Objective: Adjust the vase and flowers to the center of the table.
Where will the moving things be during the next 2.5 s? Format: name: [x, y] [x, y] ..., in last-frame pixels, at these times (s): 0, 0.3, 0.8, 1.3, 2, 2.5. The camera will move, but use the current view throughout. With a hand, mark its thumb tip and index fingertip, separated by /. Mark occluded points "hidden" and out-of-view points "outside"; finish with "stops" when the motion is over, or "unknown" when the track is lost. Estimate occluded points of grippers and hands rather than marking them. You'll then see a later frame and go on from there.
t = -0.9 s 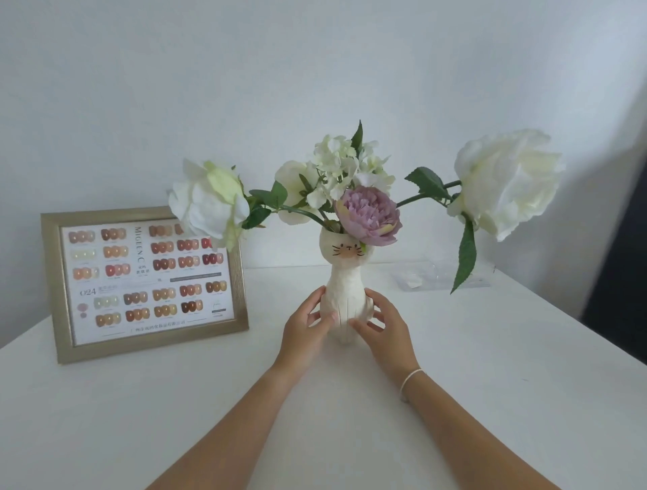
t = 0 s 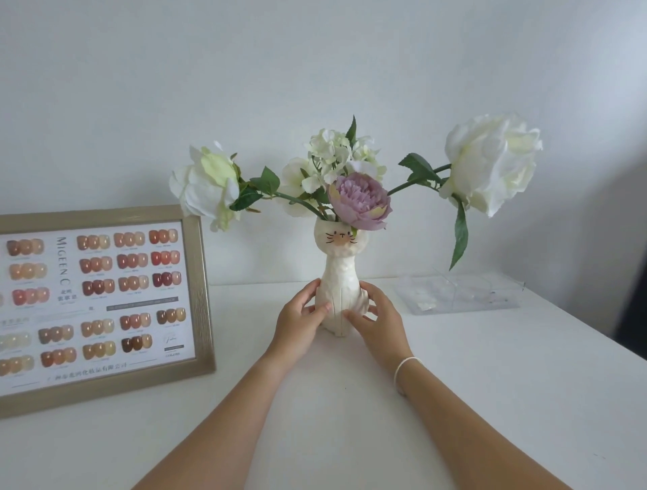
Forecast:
white rose with green-tinged petals: [207, 188] [205, 191] [207, 193] [208, 190] [288, 183] [290, 181]
large white rose: [490, 164] [487, 158] [485, 159] [478, 151] [397, 168] [395, 174]
left hand: [330, 306]/[327, 280] [330, 305]/[328, 280] [295, 269]/[283, 244] [188, 192]/[162, 169] [276, 185]/[269, 163] [282, 187]/[276, 162]
right hand: [346, 310]/[355, 282] [344, 310]/[353, 282] [371, 285]/[400, 258] [465, 180]/[530, 153] [389, 195]/[400, 172] [393, 192]/[403, 173]

